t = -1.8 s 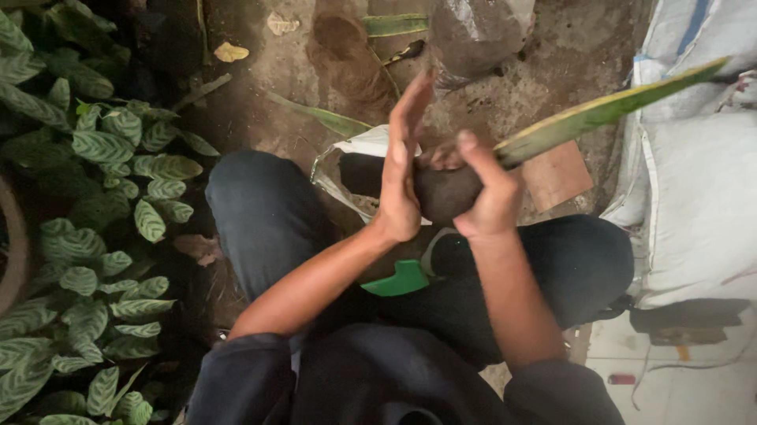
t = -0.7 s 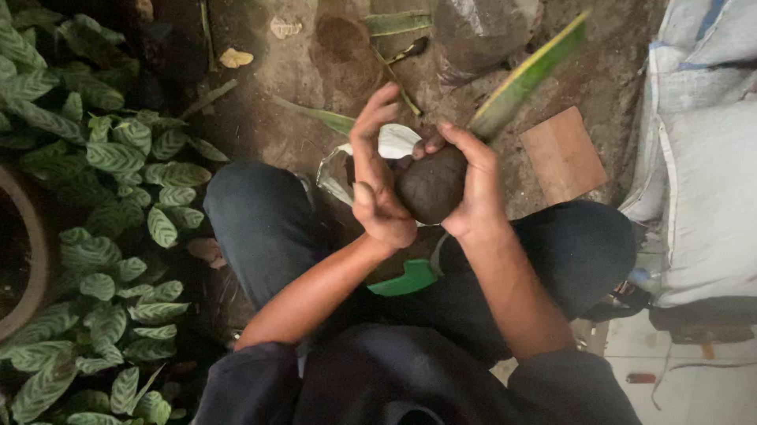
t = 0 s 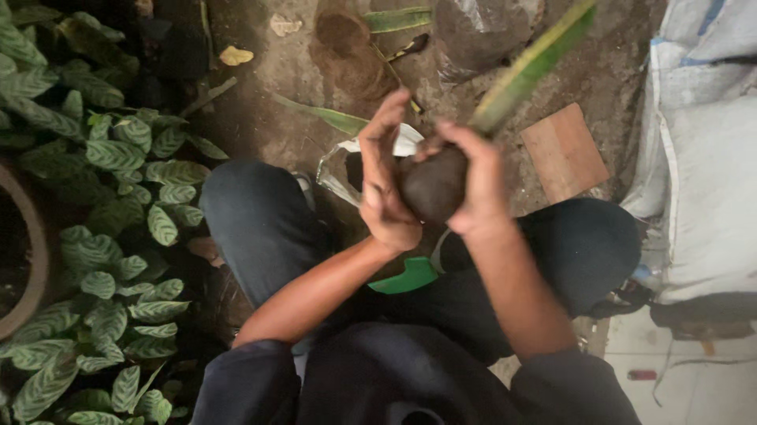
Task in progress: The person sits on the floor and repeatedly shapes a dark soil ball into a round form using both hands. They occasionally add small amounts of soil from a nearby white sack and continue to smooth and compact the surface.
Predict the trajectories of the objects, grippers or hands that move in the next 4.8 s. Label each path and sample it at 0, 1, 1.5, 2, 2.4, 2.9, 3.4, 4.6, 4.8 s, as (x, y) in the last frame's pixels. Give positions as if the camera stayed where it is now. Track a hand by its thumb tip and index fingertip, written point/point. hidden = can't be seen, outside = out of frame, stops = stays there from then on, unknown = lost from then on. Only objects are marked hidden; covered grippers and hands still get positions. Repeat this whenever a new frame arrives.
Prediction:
dark soil ball with snake plant leaf: (434, 184) (440, 200) (449, 196) (442, 185) (422, 166) (421, 160) (422, 155) (431, 151) (431, 151)
left hand: (373, 191)/(402, 122) (383, 194)/(410, 116) (418, 136)/(412, 96) (461, 152)/(473, 138) (415, 107)/(444, 118) (411, 113)/(428, 120) (430, 134)/(428, 116) (447, 188)/(446, 116) (444, 188)/(447, 116)
right hand: (450, 122)/(443, 146) (442, 138)/(437, 159) (459, 140)/(431, 145) (509, 106)/(501, 87) (443, 209)/(462, 132) (455, 182)/(467, 168) (462, 176)/(475, 166) (481, 176)/(510, 184) (495, 171)/(527, 184)

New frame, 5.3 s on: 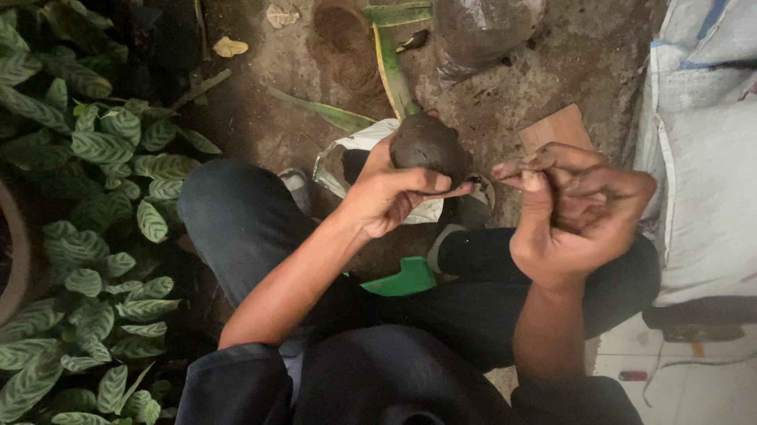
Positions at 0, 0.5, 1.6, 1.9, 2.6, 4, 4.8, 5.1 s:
left hand: (437, 180)/(442, 124) (429, 166)/(446, 123) (405, 112)/(429, 122) (411, 116)/(435, 126) (407, 114)/(443, 128) (406, 115)/(441, 128) (420, 119)/(443, 118) (417, 113)/(436, 116)
right hand: (541, 166)/(583, 174) (634, 148)/(647, 129) (442, 204)/(445, 167) (430, 211)/(444, 164) (409, 225)/(434, 152) (441, 242)/(505, 152) (425, 244)/(497, 151) (406, 225)/(440, 152)

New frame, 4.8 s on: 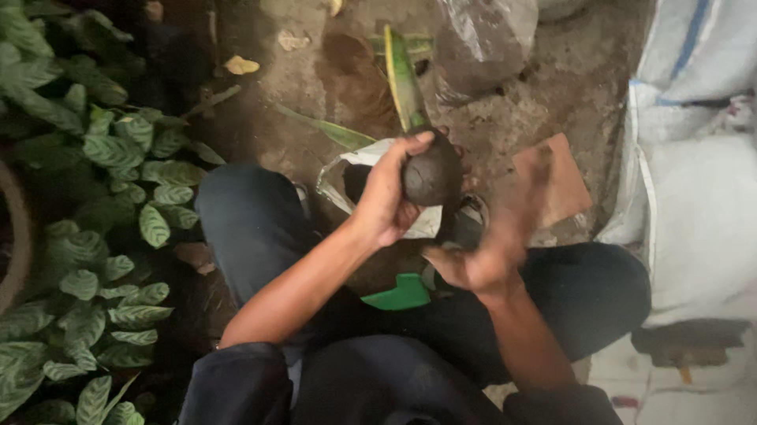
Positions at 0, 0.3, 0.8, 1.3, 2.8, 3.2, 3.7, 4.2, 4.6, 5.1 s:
dark soil ball with snake plant leaf: (431, 169) (431, 166) (426, 165) (429, 171) (430, 205) (431, 215) (443, 221) (442, 222) (429, 196) (463, 197)
left hand: (421, 139)/(442, 139) (418, 133)/(435, 137) (402, 124)/(422, 126) (416, 136)/(438, 118) (405, 174)/(451, 157) (406, 178)/(448, 178) (422, 206)/(461, 161) (418, 212)/(457, 161) (388, 142)/(454, 145) (449, 161)/(459, 125)
right hand: (424, 256)/(494, 169) (405, 238)/(440, 168) (423, 249)/(482, 177) (474, 263)/(517, 174) (437, 248)/(452, 181) (447, 252)/(453, 188) (438, 257)/(442, 192) (436, 260)/(446, 195) (418, 248)/(447, 167) (454, 233)/(493, 164)

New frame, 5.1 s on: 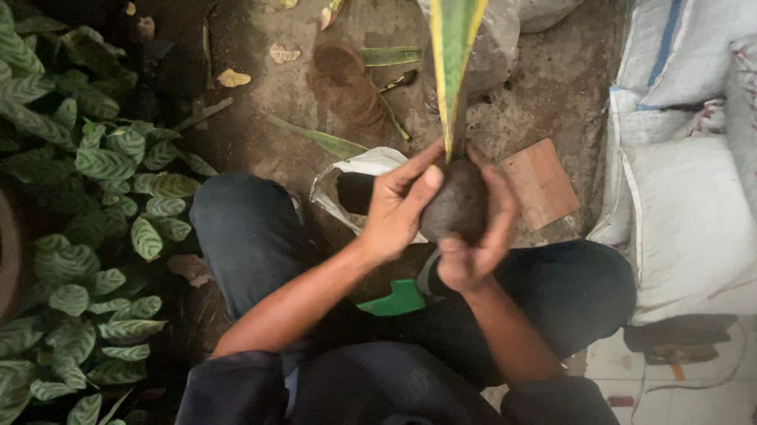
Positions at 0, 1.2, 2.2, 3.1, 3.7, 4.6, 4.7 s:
dark soil ball with snake plant leaf: (454, 202) (410, 182) (418, 199) (426, 195) (436, 200) (412, 190) (412, 194)
left hand: (440, 167)/(448, 132) (408, 147)/(414, 135) (405, 161)/(429, 151) (406, 162)/(428, 153) (422, 177)/(433, 138) (413, 180)/(415, 141) (402, 171)/(418, 134)
right hand: (446, 236)/(482, 169) (392, 249)/(433, 168) (414, 257)/(465, 175) (431, 258)/(482, 176) (429, 241)/(472, 175) (429, 267)/(489, 174) (398, 255)/(456, 176)

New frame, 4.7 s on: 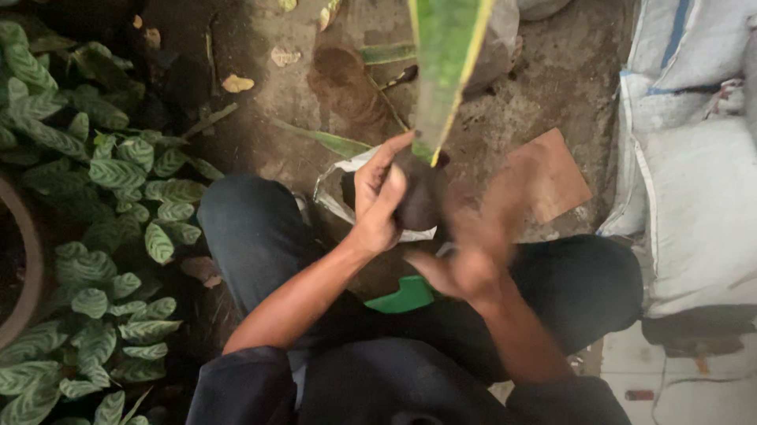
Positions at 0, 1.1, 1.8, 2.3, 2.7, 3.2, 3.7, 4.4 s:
dark soil ball with snake plant leaf: (415, 191) (406, 176) (409, 183) (424, 208) (426, 209) (419, 205) (421, 170) (425, 172)
left hand: (403, 168)/(419, 130) (357, 136)/(404, 121) (392, 155)/(415, 130) (415, 187)/(440, 159) (418, 178)/(440, 157) (416, 167)/(440, 154) (399, 131)/(440, 142) (398, 139)/(425, 147)
right hand: (401, 253)/(457, 171) (401, 245)/(452, 160) (439, 251)/(482, 162) (423, 252)/(449, 175) (434, 249)/(459, 172) (433, 247)/(466, 169) (409, 257)/(447, 185) (439, 256)/(500, 175)

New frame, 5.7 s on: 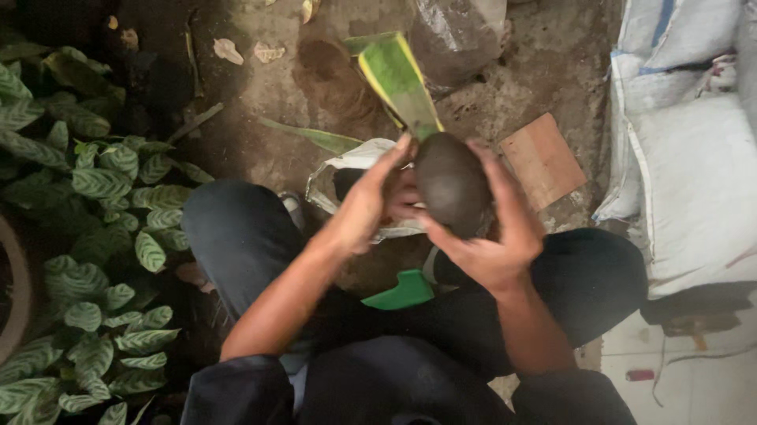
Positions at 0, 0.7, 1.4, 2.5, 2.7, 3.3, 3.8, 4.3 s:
dark soil ball with snake plant leaf: (451, 185) (425, 222) (430, 187) (450, 204) (456, 219) (450, 223) (459, 225) (459, 211)
left hand: (400, 146)/(430, 148) (436, 216)/(426, 180) (443, 212)/(453, 189) (449, 232)/(459, 189) (440, 240)/(458, 204) (441, 245)/(447, 228) (446, 268)/(455, 257) (443, 243)/(447, 231)
right hand: (427, 214)/(489, 152) (438, 284)/(508, 175) (419, 273)/(458, 188) (469, 267)/(475, 171) (454, 229)/(448, 179) (448, 200)/(437, 196) (450, 230)/(439, 211) (491, 233)/(461, 181)

